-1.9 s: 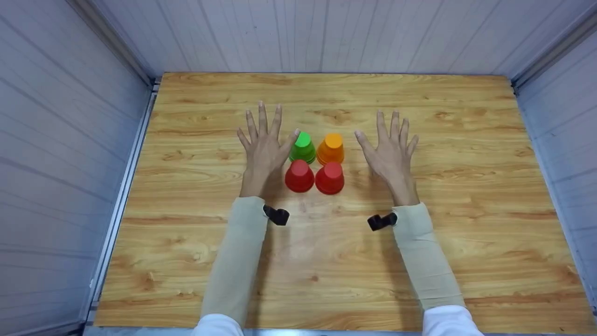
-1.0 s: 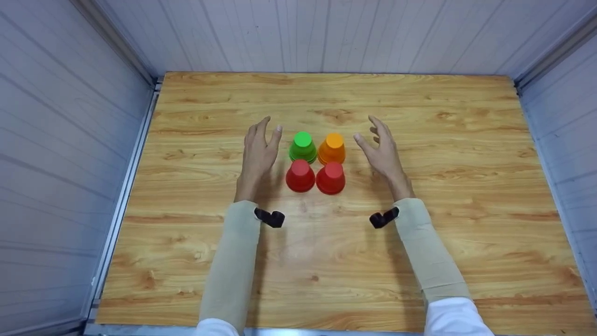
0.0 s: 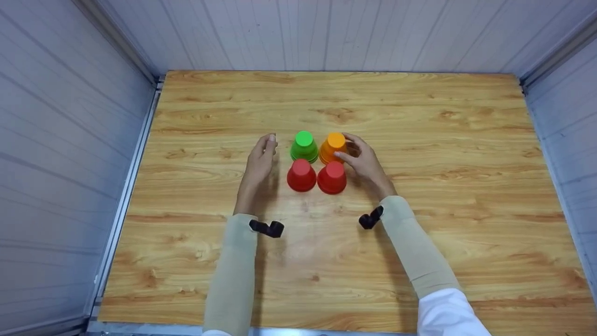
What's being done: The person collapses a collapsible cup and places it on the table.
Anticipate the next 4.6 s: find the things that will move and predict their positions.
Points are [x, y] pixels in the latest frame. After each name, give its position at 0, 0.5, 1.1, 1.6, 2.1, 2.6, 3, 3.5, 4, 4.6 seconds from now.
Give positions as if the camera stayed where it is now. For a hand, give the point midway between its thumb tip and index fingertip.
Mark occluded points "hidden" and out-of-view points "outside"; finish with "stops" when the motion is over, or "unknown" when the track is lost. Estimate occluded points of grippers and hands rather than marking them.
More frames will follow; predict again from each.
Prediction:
orange collapsible cup: [334, 147] [334, 146] [347, 135] [341, 134] [329, 143] [328, 148] [331, 155] [330, 165] [331, 162] [332, 159]
left hand: [271, 133] [271, 133] [276, 127] [293, 129] [309, 131] [313, 132] [318, 138] [319, 149] stops
right hand: [335, 141] [336, 140] [350, 127] [344, 128] [335, 137] [335, 142] [341, 137] [337, 151] stops

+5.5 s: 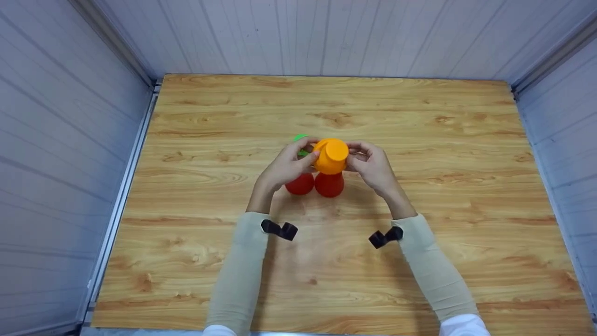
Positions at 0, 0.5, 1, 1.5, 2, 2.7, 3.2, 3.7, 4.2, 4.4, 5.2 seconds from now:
orange collapsible cup: [331, 156] [330, 149] [330, 151] [331, 154] [330, 154] [333, 154] [330, 155] [331, 160] [332, 163] [332, 166] [330, 170]
left hand: [320, 146] [316, 143] [316, 147] [317, 149] [316, 148] [318, 147] [316, 145] [321, 150] [324, 155] [323, 158] [321, 163]
right hand: [339, 150] [340, 149] [339, 151] [340, 153] [340, 153] [343, 151] [342, 151] [340, 151] [340, 154] [339, 158] [336, 163]

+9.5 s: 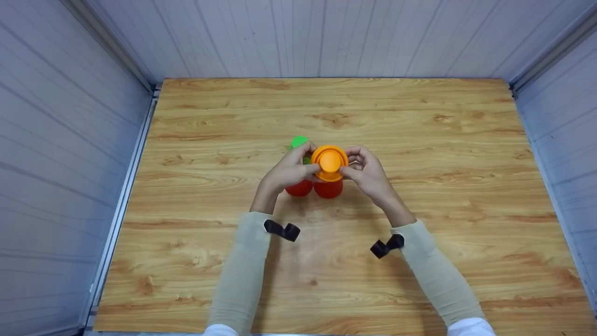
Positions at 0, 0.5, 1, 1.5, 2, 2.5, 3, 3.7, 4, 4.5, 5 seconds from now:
orange collapsible cup: [330, 163] [329, 163] [328, 163] [329, 164] [329, 163] [329, 159] [329, 156] [331, 157] [333, 154] [343, 152] [357, 145]
left hand: [319, 160] [319, 160] [319, 160] [317, 161] [316, 158] [315, 155] [312, 152] [315, 146] [318, 147] [327, 146] [341, 140]
right hand: [337, 161] [336, 161] [336, 161] [338, 161] [338, 162] [340, 159] [340, 157] [343, 155] [345, 152] [354, 149] [368, 140]

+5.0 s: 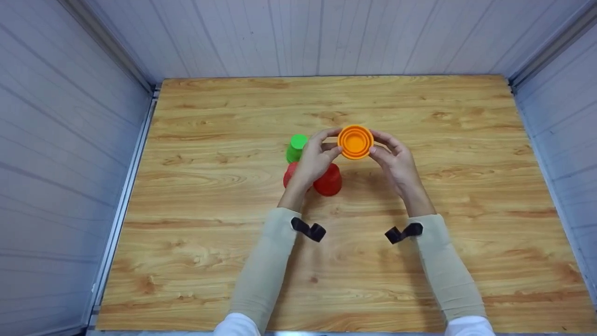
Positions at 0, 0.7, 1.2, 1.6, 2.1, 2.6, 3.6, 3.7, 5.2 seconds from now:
orange collapsible cup: [355, 142] [371, 138] [372, 144] [371, 149] [370, 155] stops
left hand: [339, 137] [355, 135] [358, 141] [356, 147] [358, 155] [358, 157] [363, 159] [364, 159] [316, 145]
right hand: [367, 138] [383, 135] [383, 140] [382, 143] [380, 148] [379, 149] [380, 152] [380, 153] [358, 155]

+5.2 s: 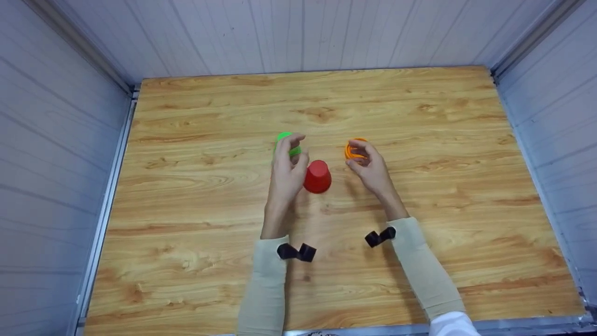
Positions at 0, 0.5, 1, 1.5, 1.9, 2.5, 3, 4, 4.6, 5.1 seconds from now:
red collapsible cup: [317, 176] [317, 176] [317, 176] [317, 176] [320, 172] [328, 173] [330, 176] [329, 189] [328, 188] [330, 183]
left hand: [302, 142] [280, 153] [275, 158] [280, 160] [288, 162] [308, 166] [310, 164] [314, 173] stops
right hand: [345, 151] [324, 165] [316, 169] [315, 171] [320, 166] [330, 168] [335, 165] [335, 174] [334, 176] [337, 171]

